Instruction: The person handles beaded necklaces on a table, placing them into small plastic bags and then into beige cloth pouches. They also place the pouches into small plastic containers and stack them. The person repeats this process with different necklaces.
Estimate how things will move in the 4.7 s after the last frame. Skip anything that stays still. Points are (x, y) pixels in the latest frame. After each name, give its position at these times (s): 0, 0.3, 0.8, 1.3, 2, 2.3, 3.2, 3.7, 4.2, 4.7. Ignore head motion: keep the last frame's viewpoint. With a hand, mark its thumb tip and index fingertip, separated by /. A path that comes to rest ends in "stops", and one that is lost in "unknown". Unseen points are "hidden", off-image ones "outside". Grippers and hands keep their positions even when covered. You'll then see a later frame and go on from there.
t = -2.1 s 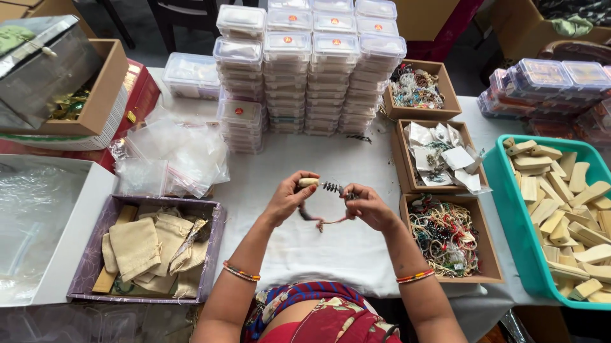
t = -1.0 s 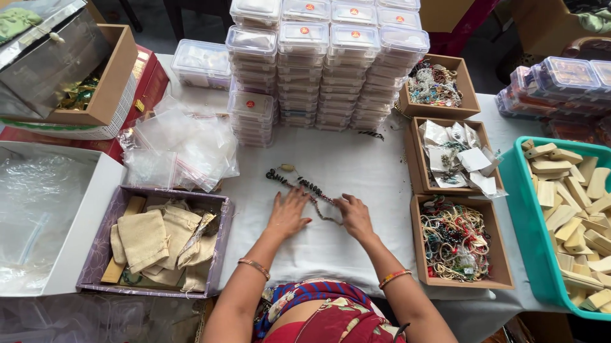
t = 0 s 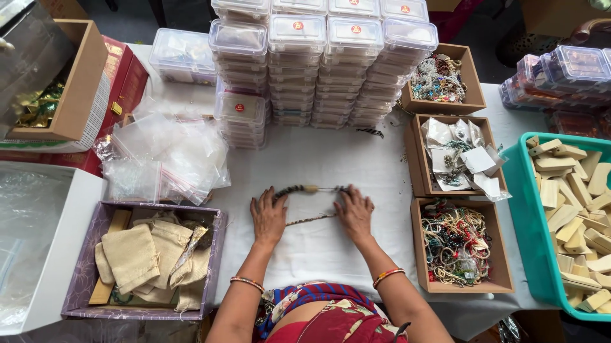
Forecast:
beaded necklace with cream centre bead: (310, 201) (318, 205) (313, 200) (305, 194) (308, 190) (306, 191) (325, 234) (327, 218) (324, 229) (325, 237)
left hand: (283, 209)/(284, 195) (273, 205)/(281, 200) (265, 201)/(264, 194) (276, 203)/(269, 190) (301, 216)/(301, 198) (308, 223)/(308, 203) (340, 195)/(332, 193) (316, 200)/(317, 209) (326, 188)/(323, 197) (331, 204)/(336, 206)
right hand: (335, 203)/(343, 189) (308, 218)/(312, 191) (348, 211)/(362, 190) (312, 217)/(309, 201) (324, 211)/(320, 198) (316, 216)/(316, 211) (341, 207)/(335, 187) (355, 189)/(351, 198) (337, 196)/(337, 194) (332, 227)/(332, 221)

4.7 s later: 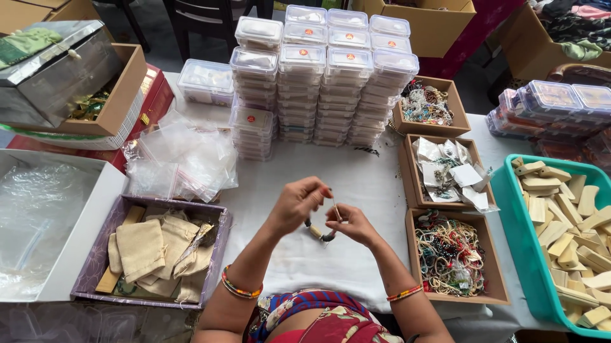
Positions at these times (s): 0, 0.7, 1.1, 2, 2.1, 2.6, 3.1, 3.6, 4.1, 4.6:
beaded necklace with cream centre bead: (320, 227) (322, 209) (323, 220) (319, 219) (319, 220) (319, 221) (325, 215) (334, 221) (331, 217) (304, 197)
left hand: (324, 188)/(330, 192) (290, 193)/(285, 202) (290, 192)/(285, 203) (314, 198)/(313, 206) (315, 203)/(312, 211) (296, 201)/(292, 207) (286, 197)/(282, 203) (284, 199)/(284, 203) (284, 193)/(281, 204) (271, 164)/(280, 152)
right hand: (328, 224)/(328, 219) (368, 203)/(377, 203) (377, 196)/(375, 200) (342, 202)/(345, 206) (345, 204)/(347, 209) (355, 213)/(356, 217) (376, 208)/(372, 206) (401, 205)/(396, 201) (384, 195)/(382, 198) (341, 219)/(339, 217)

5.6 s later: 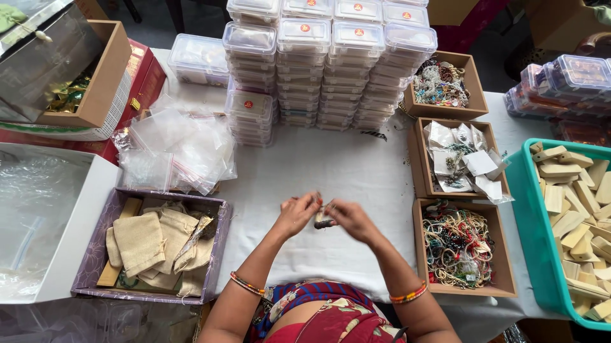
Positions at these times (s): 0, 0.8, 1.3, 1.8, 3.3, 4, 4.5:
beaded necklace with cream centre bead: (323, 216) (320, 214) (323, 217) (305, 201) (322, 219) (321, 223) (320, 225)
left hand: (317, 200)/(313, 189) (313, 187)/(315, 204) (321, 201)/(318, 215) (302, 182)/(307, 191) (314, 223)/(312, 212) (182, 154)/(176, 148) (190, 120)/(186, 119)
right hand: (325, 215)/(324, 217) (316, 210)/(319, 207) (321, 209)/(320, 199) (312, 217)/(311, 211) (322, 203)/(307, 203) (330, 206)/(316, 207) (326, 203)/(311, 210)

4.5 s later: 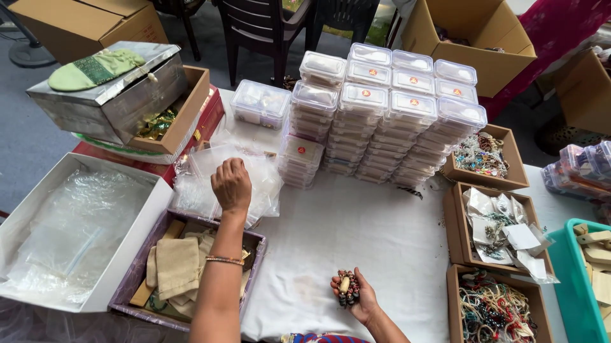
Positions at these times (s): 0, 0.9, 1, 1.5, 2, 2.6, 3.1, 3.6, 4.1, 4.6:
beaded necklace with cream centre bead: (347, 288) (350, 290) (357, 294) (361, 299) (344, 297) (355, 300) (357, 300) (359, 293) (360, 275) (364, 267)
small clear plastic bag: hidden (354, 233) (341, 243) (320, 252) (327, 252) (334, 255) (331, 261) (335, 249) (340, 249) (337, 240)
left hand: (241, 165)/(237, 163) (343, 240)/(340, 229) (328, 237)/(326, 221) (302, 291)/(320, 276) (335, 278)/(338, 268) (344, 276)/(344, 269) (347, 276)/(345, 271) (340, 262)/(345, 258) (344, 276)/(356, 260) (351, 270)/(367, 253)
right hand: (356, 265)/(340, 269) (362, 270)/(345, 275) (368, 275)/(352, 279) (373, 279)/(356, 282) (349, 271)/(342, 279) (354, 279)/(355, 282) (360, 275)/(354, 283) (364, 269)/(357, 279) (385, 263)/(364, 266) (379, 257)/(362, 257)

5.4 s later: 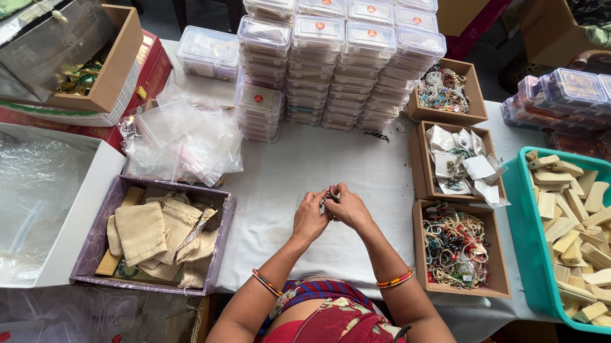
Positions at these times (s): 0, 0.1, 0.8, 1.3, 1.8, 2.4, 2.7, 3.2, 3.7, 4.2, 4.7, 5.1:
beaded necklace with cream centre bead: (330, 198) (327, 199) (321, 197) (315, 190) (309, 200) (313, 223) (316, 224) (315, 223) (316, 222) (316, 220) (322, 206) (324, 220)
small clear plastic bag: (323, 202) (323, 202) (321, 195) (311, 198) (310, 200) (322, 218) (323, 221) (315, 217) (329, 211) (329, 216) (332, 199) (328, 216)
left hand: (325, 213)/(325, 191) (323, 211)/(323, 188) (309, 184)/(316, 177) (282, 234)/(283, 212) (315, 216)/(303, 196) (310, 213)/(310, 209) (309, 219)/(311, 215) (312, 221)/(320, 216) (309, 212)/(316, 204) (302, 204)/(307, 210) (323, 215)/(310, 188) (325, 229)/(324, 214)
right hand: (329, 203)/(335, 197) (332, 197)/(333, 197) (340, 189)/(339, 184) (348, 240)/(348, 227) (321, 205)/(321, 202) (339, 208)/(342, 199) (337, 219)/(341, 216) (330, 219)/(331, 204) (346, 207)/(344, 202) (357, 205)/(352, 209) (342, 199)/(340, 196) (331, 205)/(331, 189)

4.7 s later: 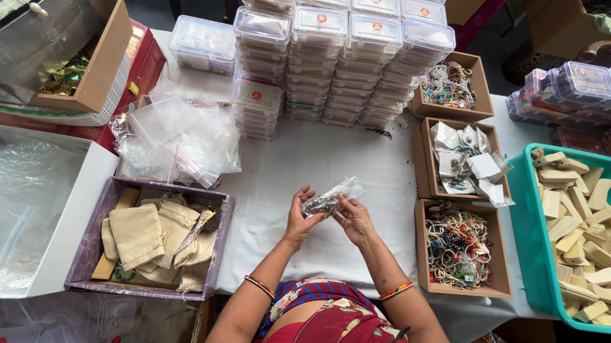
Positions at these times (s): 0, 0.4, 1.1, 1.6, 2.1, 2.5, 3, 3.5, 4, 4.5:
beaded necklace with cream centre bead: (322, 205) (324, 219) (328, 219) (325, 219) (333, 218) (332, 220) (333, 220) (332, 221) (332, 220) (332, 216)
small clear plastic bag: (331, 198) (327, 215) (331, 214) (325, 220) (334, 218) (333, 220) (334, 220) (333, 221) (333, 220) (333, 216)
beige cloth pouch: (175, 226) (175, 226) (175, 226) (175, 226) (175, 226) (175, 226) (169, 216) (167, 216) (153, 212) (283, 197)
left hand: (323, 215)/(309, 188) (325, 228)/(323, 213) (327, 219)/(325, 204) (327, 222)/(317, 204) (200, 230)/(200, 217) (136, 258)/(136, 251) (196, 218)/(178, 205) (200, 211)/(186, 213) (179, 212)/(173, 204) (293, 213)/(296, 212)
right hand: (342, 198)/(340, 194) (331, 204)/(331, 188) (325, 239)/(326, 213) (341, 220)/(333, 212) (344, 217)/(340, 214) stops

